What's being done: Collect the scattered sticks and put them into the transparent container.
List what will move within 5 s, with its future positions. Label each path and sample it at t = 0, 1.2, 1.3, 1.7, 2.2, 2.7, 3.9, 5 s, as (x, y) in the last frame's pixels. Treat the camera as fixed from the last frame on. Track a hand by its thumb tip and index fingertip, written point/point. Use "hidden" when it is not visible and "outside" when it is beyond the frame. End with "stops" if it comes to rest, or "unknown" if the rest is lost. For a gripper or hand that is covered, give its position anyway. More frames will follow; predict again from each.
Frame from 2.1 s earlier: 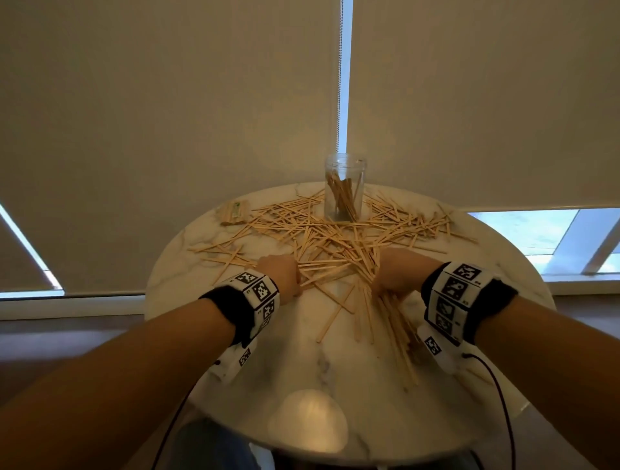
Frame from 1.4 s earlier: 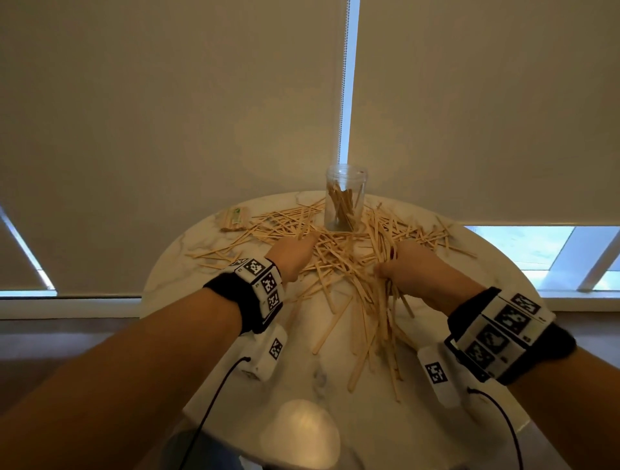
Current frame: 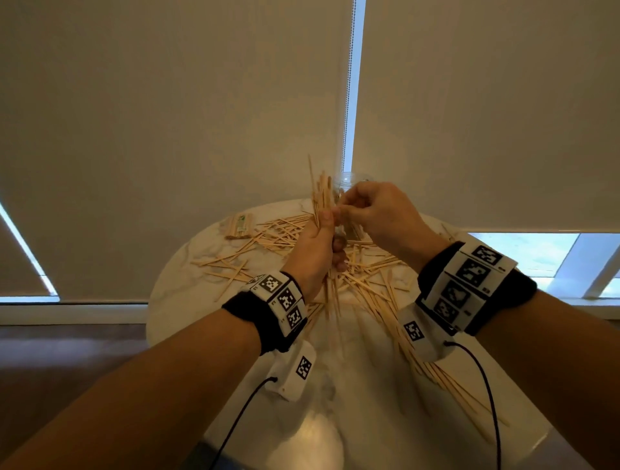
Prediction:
bundle of wooden sticks: (326, 233) (317, 231) (308, 227) (281, 222) (303, 229) (300, 226) (352, 252) (385, 159)
left hand: (330, 208)/(348, 223) (332, 202)/(343, 221) (317, 196)/(326, 218) (276, 181)/(285, 193) (318, 196)/(321, 222) (310, 192)/(309, 220) (369, 270)/(359, 243) (329, 197)/(323, 202)
right hand: (332, 204)/(339, 202) (335, 226)/(343, 218) (333, 234)/(342, 229) (322, 299)/(322, 314) (324, 244)/(327, 255) (316, 278)/(316, 296) (349, 238)/(366, 263) (383, 140)/(398, 158)

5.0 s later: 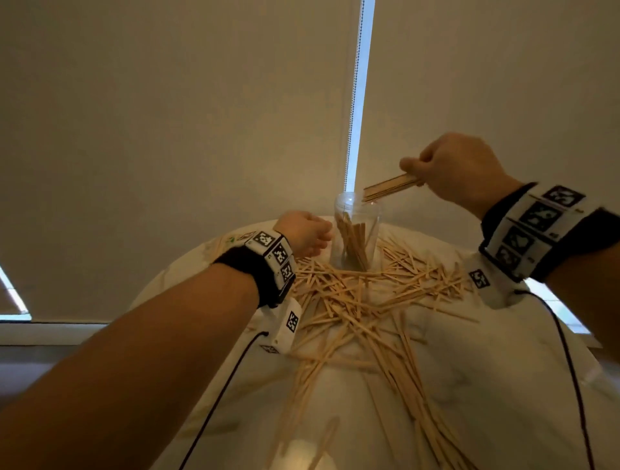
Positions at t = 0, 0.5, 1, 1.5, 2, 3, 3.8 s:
bundle of wooden sticks: (402, 182) (364, 189) (372, 173) (368, 213) (360, 222) hidden hidden
left hand: (333, 225)/(325, 229) (368, 225)/(337, 196) (367, 235)/(338, 201) (362, 237)/(336, 200) (362, 236)/(335, 200) outside/(289, 457) (213, 385)/(213, 378)
right hand: (401, 159)/(419, 181) (358, 176)/(377, 174) (370, 159)/(384, 157) (359, 203)/(368, 195) (349, 193)/(359, 201) outside/(464, 461) outside/(430, 438)

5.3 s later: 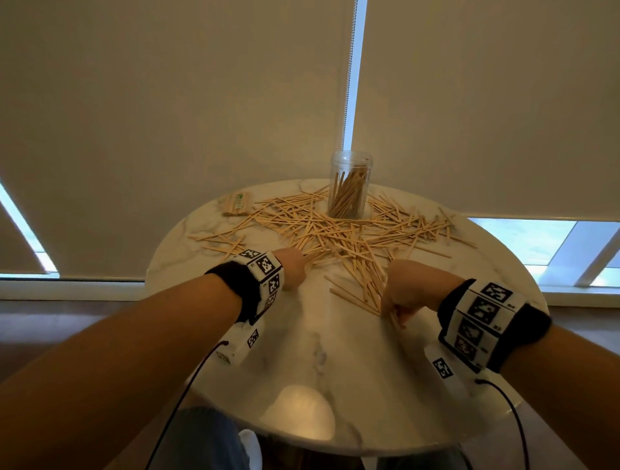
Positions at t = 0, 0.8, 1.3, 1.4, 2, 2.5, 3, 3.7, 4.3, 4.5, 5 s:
bundle of wooden sticks: (308, 260) (320, 230) (325, 227) (332, 235) (313, 288) (317, 263) (309, 242) (303, 239) (297, 213) (288, 211) (308, 229)
left hand: (296, 266)/(290, 277) (321, 208)/(330, 233) (338, 211)/(338, 232) (358, 217)/(348, 241) (316, 311)/(304, 303) (332, 261)/(327, 270) (306, 199)/(324, 216) (318, 202)/(318, 227) (303, 190)/(315, 217) (295, 193)/(298, 205) (330, 199)/(320, 222)
right hand: (384, 306)/(389, 310) (318, 245)/(318, 239) (342, 165)/(350, 154) (338, 164)/(333, 180) (344, 307)/(379, 300) (367, 300)/(380, 301) (382, 292)/(389, 299) (379, 262)/(381, 266) (345, 255)/(337, 249) (333, 233)/(338, 237) (334, 200)/(333, 203)

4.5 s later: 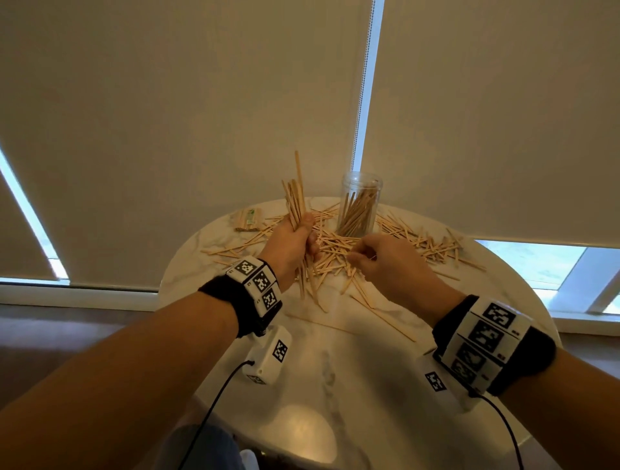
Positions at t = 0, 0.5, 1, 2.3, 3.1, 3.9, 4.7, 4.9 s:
bundle of wooden sticks: (301, 231) (321, 249) (348, 257) (330, 239) (354, 275) (395, 161) (364, 195) (363, 204)
left hand: (309, 214)/(312, 225) (344, 221)/(333, 243) (387, 256)/(365, 266) (333, 204)/(335, 219) (367, 253)/(340, 280) (341, 193)/(335, 195) (359, 205)/(345, 179) (361, 205)/(343, 178)
right hand: (346, 254)/(350, 258) (348, 222)/(346, 224) (344, 192)/(335, 211) (342, 265)/(346, 267) (350, 291)/(362, 282) (402, 145)/(420, 162) (358, 180)/(364, 180) (348, 172)/(356, 177)

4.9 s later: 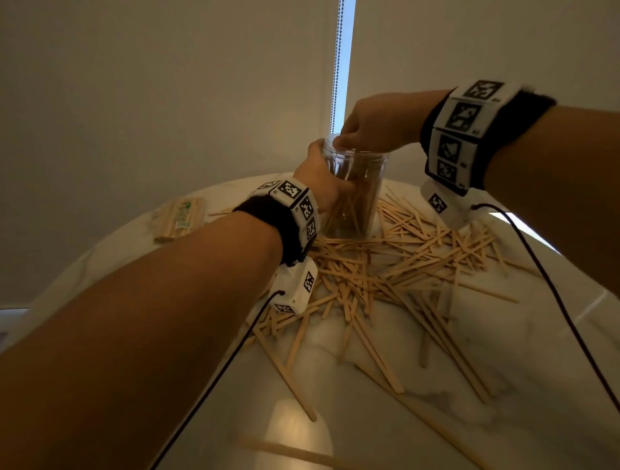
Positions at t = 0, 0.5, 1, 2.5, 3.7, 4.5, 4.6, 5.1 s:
bundle of wooden sticks: hidden hidden (187, 345) (309, 402) (341, 275) (351, 136) (399, 148) (277, 169)
left hand: (355, 188)/(323, 144) (230, 283)/(200, 271) (178, 366)/(176, 340) (280, 405)/(306, 384) (368, 211)/(354, 261) (364, 128)/(370, 212) (404, 136)/(388, 218) (203, 61)/(264, 154)
right hand: (333, 133)/(345, 140) (394, 292)/(454, 321) (417, 357)/(435, 366) (442, 400)/(472, 428) (340, 291)/(333, 294) (418, 66)/(419, 38) outside (303, 290)/(316, 239)

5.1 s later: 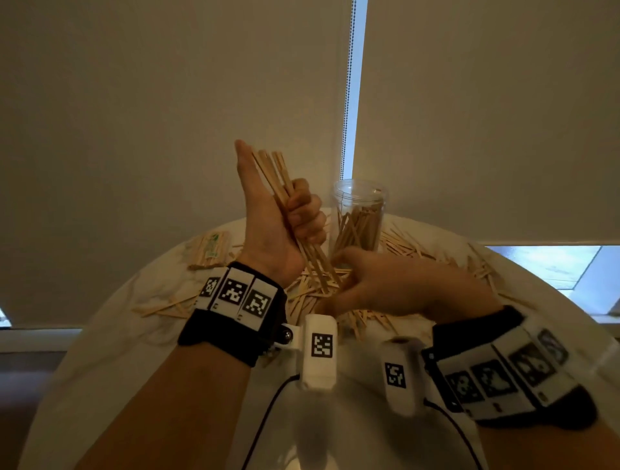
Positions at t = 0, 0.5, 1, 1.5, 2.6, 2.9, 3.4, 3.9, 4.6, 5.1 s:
bundle of wooden sticks: (294, 215) (314, 199) (318, 228) (341, 239) (337, 232) (415, 186) (357, 203) (356, 212) hidden hidden
left hand: (245, 146)/(284, 204) (315, 171)/(333, 191) (299, 160)/(326, 184) (342, 188)/(352, 212) (326, 182)/(334, 217) (332, 217)/(323, 217) (369, 223)/(336, 189) (368, 229)/(335, 190) (268, 309)/(245, 290) (250, 329)/(219, 312)
right hand: (311, 309)/(324, 269) (315, 216)/(315, 241) (306, 253)/(333, 270) (338, 249)/(344, 245) (347, 203)/(359, 238) (430, 163)/(433, 187) (354, 191)/(374, 186) (339, 177)/(354, 188) (388, 232)/(386, 229) (368, 330)/(396, 319)

